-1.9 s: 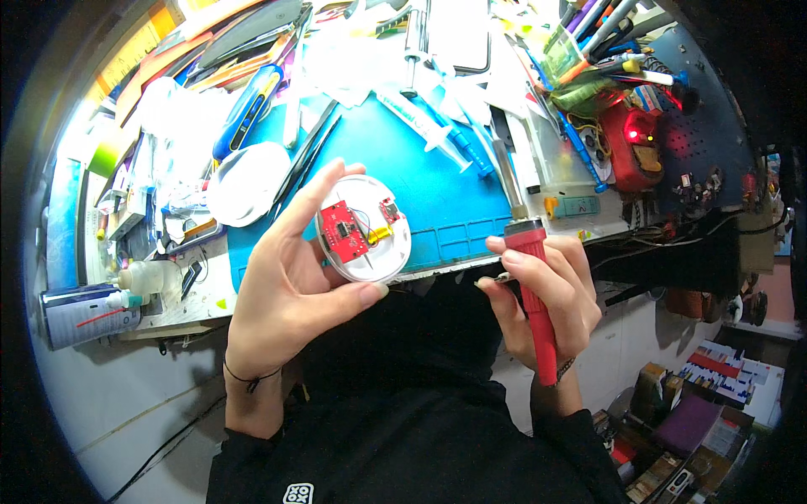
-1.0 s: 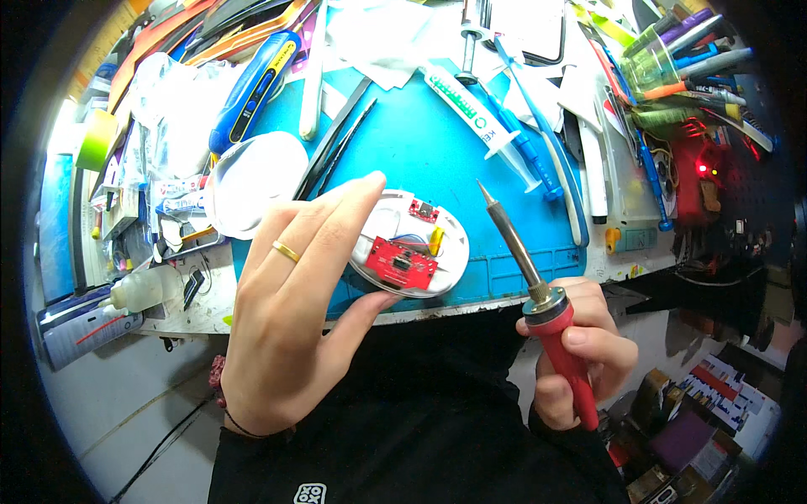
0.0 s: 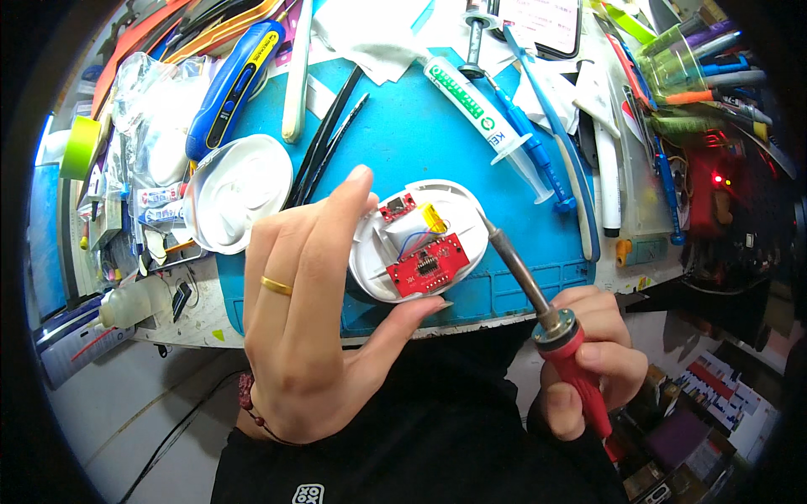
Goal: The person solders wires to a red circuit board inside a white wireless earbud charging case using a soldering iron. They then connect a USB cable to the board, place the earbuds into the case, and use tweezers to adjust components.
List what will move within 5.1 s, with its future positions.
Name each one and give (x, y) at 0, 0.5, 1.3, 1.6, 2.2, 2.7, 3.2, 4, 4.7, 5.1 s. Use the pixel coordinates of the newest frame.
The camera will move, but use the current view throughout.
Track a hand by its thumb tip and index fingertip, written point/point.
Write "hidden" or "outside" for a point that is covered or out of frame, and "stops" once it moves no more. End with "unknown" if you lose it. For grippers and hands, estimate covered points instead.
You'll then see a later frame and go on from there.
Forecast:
white earbud case shell with red circuit board: (417, 242) (415, 226) (416, 230) (412, 232) (411, 233) (411, 232) (410, 232) (385, 236) (403, 243) (392, 249)
red-handled soldering iron: (556, 331) (554, 349) (550, 337) (552, 340) (547, 340) (546, 340) (550, 340) (585, 326) (592, 325) (598, 327)
left hand: (410, 297)/(368, 170) (432, 327)/(395, 266) (431, 308)/(372, 238) (430, 314)/(363, 242) (429, 316)/(364, 244) (430, 315)/(363, 246) (429, 315)/(362, 246) (434, 335)/(331, 227) (404, 317)/(355, 179) (403, 323)/(331, 185)
right hand: (533, 393)/(583, 346) (536, 401)/(573, 360) (555, 387)/(583, 331) (556, 389)/(582, 336) (553, 389)/(579, 336) (552, 388)/(578, 335) (550, 388)/(579, 340) (603, 386)/(614, 331) (610, 394)/(620, 328) (627, 392)/(634, 318)

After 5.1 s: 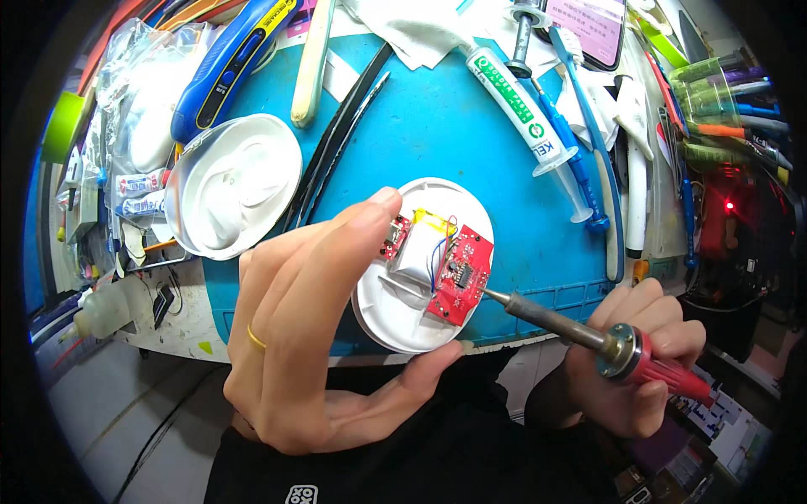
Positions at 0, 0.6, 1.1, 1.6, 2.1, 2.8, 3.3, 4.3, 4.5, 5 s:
white earbud case shell with red circuit board: (424, 266) (421, 271) (427, 272) (428, 275) (428, 277) (433, 277) stops
red-handled soldering iron: (623, 352) (610, 350) (607, 349) (605, 351) (606, 357) (607, 350) (605, 351) (602, 359) stops
left hand: (417, 340)/(361, 186) (446, 374)/(369, 209) (446, 377)/(375, 218) (448, 378)/(373, 222) (448, 379)/(368, 222) (457, 381)/(378, 225) (459, 380)/(378, 219) (459, 377)/(381, 235) (459, 377)/(379, 236) (457, 378)/(376, 240)
right hand: (647, 415)/(656, 344) (635, 410)/(642, 343) (633, 409)/(639, 341) (637, 409)/(633, 343) (637, 408)/(635, 344) (641, 400)/(642, 333) (642, 402)/(636, 339) (636, 405)/(633, 345) stops

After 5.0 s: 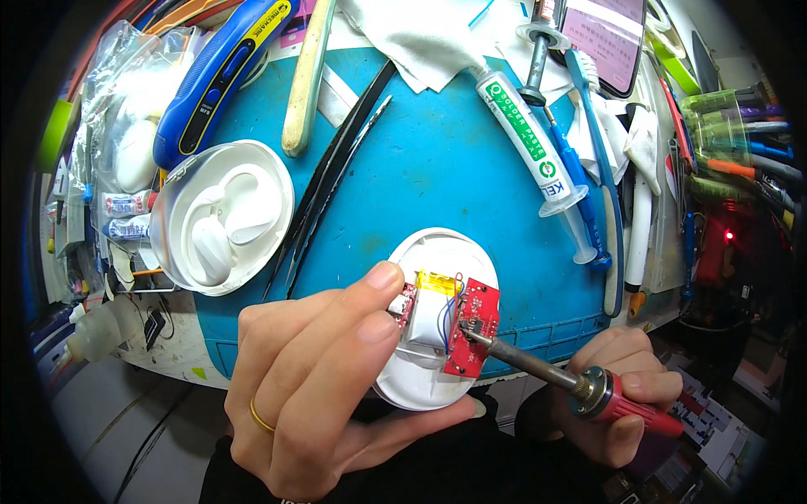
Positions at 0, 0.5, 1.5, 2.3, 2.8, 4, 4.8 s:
white earbud case shell with red circuit board: (434, 319) (432, 318) (433, 318) (442, 321) (418, 316) (434, 312) (437, 314)
red-handled soldering iron: (595, 393) (596, 393) (591, 394) (592, 401) (607, 402) (631, 385) (615, 375)
left hand: (452, 407)/(377, 296) (454, 405)/(377, 299) (449, 405)/(376, 304) (460, 409)/(388, 316) (455, 405)/(380, 324) (432, 424)/(392, 278) (449, 422)/(404, 288)
right hand: (621, 436)/(625, 382) (625, 436)/(625, 383) (620, 439)/(624, 386) (613, 447)/(624, 391) (629, 450)/(633, 394) (660, 439)/(654, 376) (647, 432)/(649, 362)

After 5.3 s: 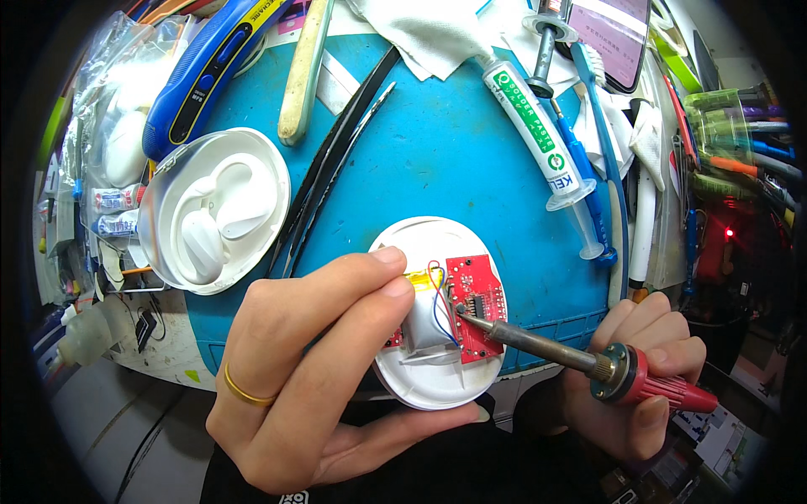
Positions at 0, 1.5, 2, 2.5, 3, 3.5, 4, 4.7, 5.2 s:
white earbud case shell with red circuit board: (436, 312) (432, 318) (430, 320) (428, 285) (444, 294) (438, 299) (436, 300) stops
red-handled soldering iron: hidden (622, 384) (610, 384) (638, 363) (581, 400) (554, 406) stops
left hand: (452, 423)/(403, 287) (440, 424)/(399, 293) (441, 422)/(403, 295) (451, 393)/(402, 280) (441, 374)/(428, 231) (442, 372)/(384, 232) (431, 371)/(377, 240) (446, 379)/(370, 249) (445, 378)/(370, 248)

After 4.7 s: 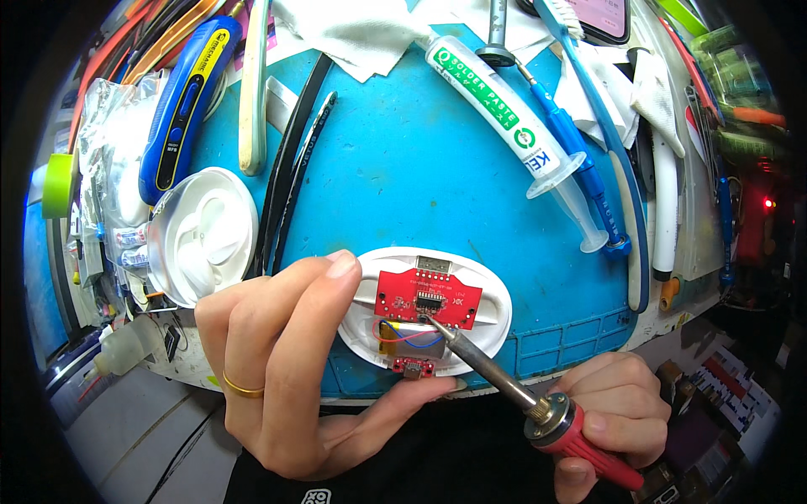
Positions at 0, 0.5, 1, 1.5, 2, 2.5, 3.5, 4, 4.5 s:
white earbud case shell with red circuit board: (424, 311) (423, 312) (424, 312) (424, 313) (425, 314) (424, 313) (430, 313) (428, 308) (452, 285)
red-handled soldering iron: (552, 422) (555, 424) (553, 422) (554, 422) (554, 423) (555, 425) (592, 412) (607, 403) (632, 396)
left hand: (447, 385)/(338, 261) (446, 384)/(339, 260) (450, 384)/(341, 260) (449, 382)/(342, 260) (449, 383)/(343, 260) (448, 385)/(343, 263) (453, 382)/(348, 255) (445, 408)/(370, 258) (423, 368)/(459, 207)
right hand: (553, 465)/(593, 416) (556, 469)/(595, 417) (555, 470)/(595, 415) (555, 469)/(596, 417) (559, 467)/(596, 416) (557, 468)/(595, 417) (600, 472)/(630, 412) (620, 457)/(641, 399) (652, 450)/(658, 397)

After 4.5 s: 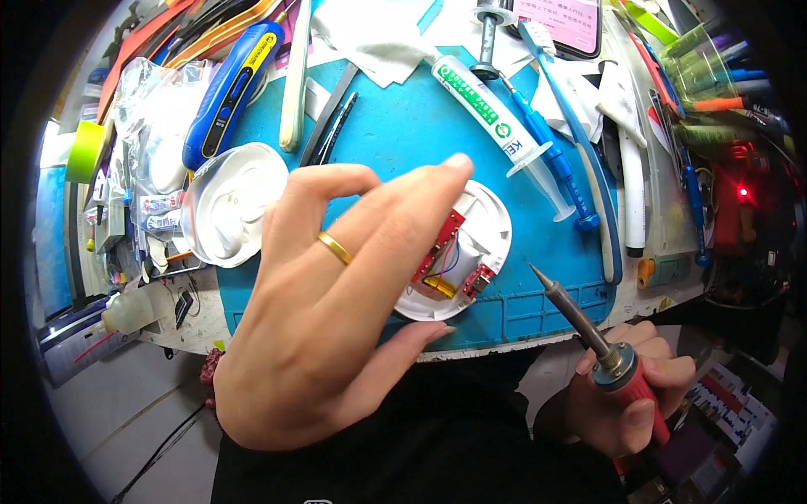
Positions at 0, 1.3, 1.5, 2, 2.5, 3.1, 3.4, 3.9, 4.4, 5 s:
white earbud case shell with red circuit board: (448, 251) (422, 264) stops
red-handled soldering iron: (617, 368) (555, 384) (548, 386) (543, 386) stops
left hand: (421, 335)/(454, 182) (411, 333)/(357, 220) (417, 336)/(358, 222) stops
right hand: (642, 420)/(643, 370) (547, 435)/(590, 381) (549, 435)/(586, 381) (553, 428)/(583, 374) (551, 428)/(580, 371) (549, 425)/(576, 374) (547, 426)/(576, 375) (549, 427)/(577, 375) stops

